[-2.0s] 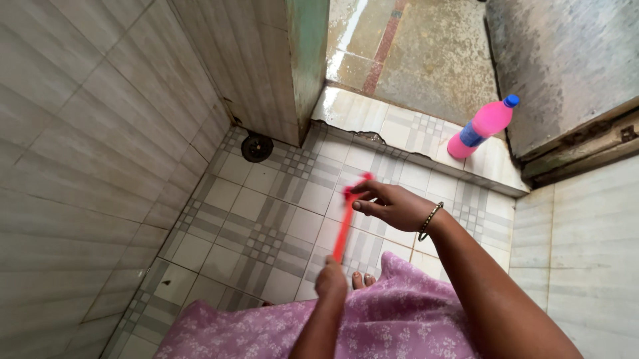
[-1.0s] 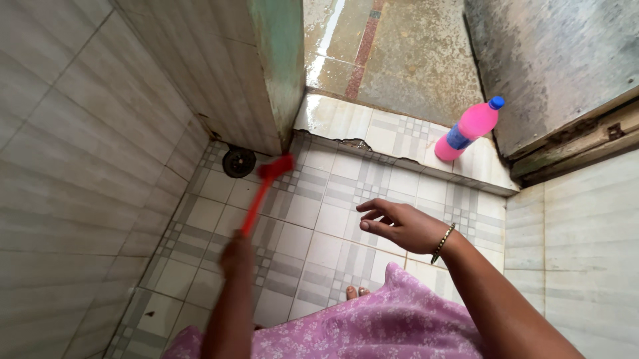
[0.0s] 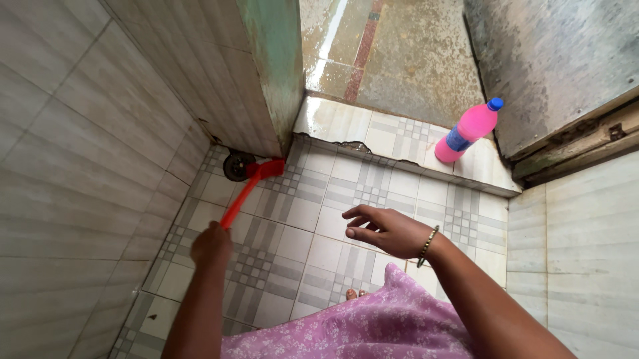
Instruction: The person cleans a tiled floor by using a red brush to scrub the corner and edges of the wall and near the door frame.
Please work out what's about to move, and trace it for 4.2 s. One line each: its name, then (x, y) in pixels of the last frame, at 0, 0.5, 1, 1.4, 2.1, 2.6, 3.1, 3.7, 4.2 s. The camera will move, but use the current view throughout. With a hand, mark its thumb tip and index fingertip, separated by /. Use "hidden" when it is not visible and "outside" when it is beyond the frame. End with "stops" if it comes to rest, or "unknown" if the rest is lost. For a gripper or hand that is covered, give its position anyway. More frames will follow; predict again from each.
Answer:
red long-handled scrub brush: (242, 196) (278, 227) (251, 243) (286, 202) (315, 195) (295, 184) (330, 169) (319, 209) (249, 232)
left hand: (229, 228)/(216, 235) (266, 240)/(278, 255) (241, 261)/(253, 272) (232, 241)/(211, 234) (224, 243)/(198, 234) (222, 247)/(197, 241) (226, 245)/(200, 236) (217, 242)/(193, 232) (224, 235)/(204, 221)
right hand: (348, 230)/(346, 219) (279, 256)/(301, 262) (256, 258)/(260, 269) (297, 239)/(303, 240) (329, 227)/(339, 237) (315, 211)/(328, 217) (339, 194)/(349, 207) (336, 247)/(347, 252) (282, 268)/(300, 268)

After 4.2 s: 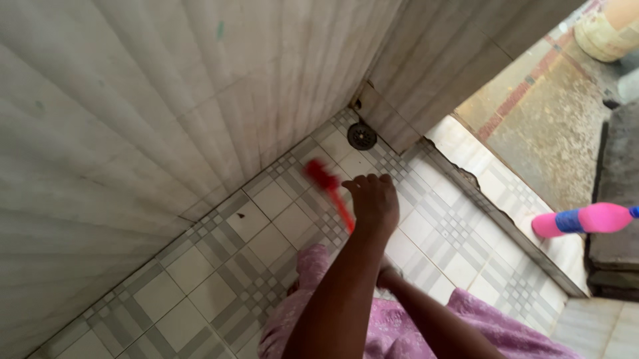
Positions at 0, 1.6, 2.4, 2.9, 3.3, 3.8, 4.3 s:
red long-handled scrub brush: (341, 208) (352, 200) (334, 222) (381, 246) (438, 236) (328, 210) (368, 247)
left hand: (388, 200)/(376, 179) (391, 199)/(382, 189) (399, 209)/(393, 197) (398, 209)/(392, 196) (389, 214)/(383, 196) stops
right hand: (355, 255)/(364, 265) (380, 263)/(381, 259) (363, 273)/(367, 277) (384, 280)/(385, 282) (438, 271)/(437, 283) (367, 270)/(370, 270) (374, 273)/(378, 281)

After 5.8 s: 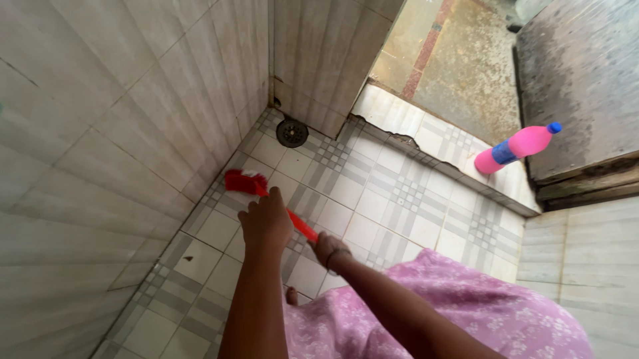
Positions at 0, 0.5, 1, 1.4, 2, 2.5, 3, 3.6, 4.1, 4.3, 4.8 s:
red long-handled scrub brush: (293, 216) (314, 174) (285, 199) (352, 191) (349, 194) (349, 171) (394, 191) (310, 241) (326, 218) (300, 248) (310, 229)
left hand: (280, 213)/(274, 200) (270, 225)/(260, 198) (273, 224)/(265, 199) (280, 221)/(272, 199) (288, 217)/(280, 196) (288, 219)/(280, 199) (292, 218)/(286, 196) (308, 217)/(302, 199) (294, 218)/(287, 201) (299, 216)/(291, 198) (296, 213)/(287, 194)
right hand: (316, 237)/(328, 240) (338, 204)/(349, 208) (310, 233)/(318, 231) (358, 220)/(367, 232) (360, 225)/(369, 237) (359, 197)/(368, 214) (396, 214)/(399, 233) (331, 267)/(340, 272) (338, 258)/(345, 271) (308, 261)/(319, 266) (324, 257)/(329, 264)

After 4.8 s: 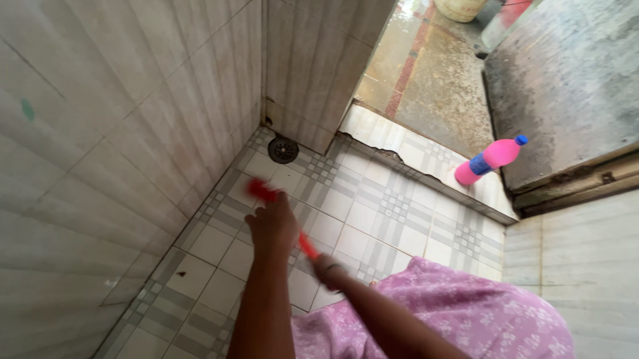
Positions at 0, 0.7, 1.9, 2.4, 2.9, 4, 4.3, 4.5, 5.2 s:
red long-handled scrub brush: (301, 236) (298, 231) (370, 212) (369, 217) (314, 222) (355, 198) (368, 193) (347, 206) (297, 250)
left hand: (287, 217)/(278, 200) (288, 220)/(279, 202) (285, 221)/(278, 191) (288, 222)/(281, 194) (298, 222)/(291, 197) (303, 225)/(295, 200) (296, 226)/(289, 201) (295, 228)/(287, 203) (291, 229)/(281, 204)
right hand: (315, 264)/(320, 270) (314, 267)/(318, 265) (361, 260)/(362, 261) (375, 244)/(379, 260) (337, 256)/(345, 269) (358, 222)/(363, 241) (369, 216)/(370, 236) (349, 236)/(354, 253) (312, 260)/(324, 264)

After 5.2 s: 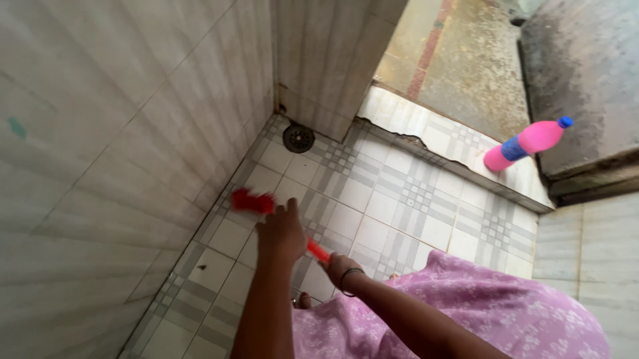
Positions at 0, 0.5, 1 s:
red long-handled scrub brush: (309, 244) (276, 207) (259, 204)
left hand: (300, 230)/(289, 204) (304, 184)/(297, 175) (294, 168)/(262, 142)
right hand: (324, 254)/(337, 258) (315, 221)/(330, 220) (320, 207)/(340, 210)

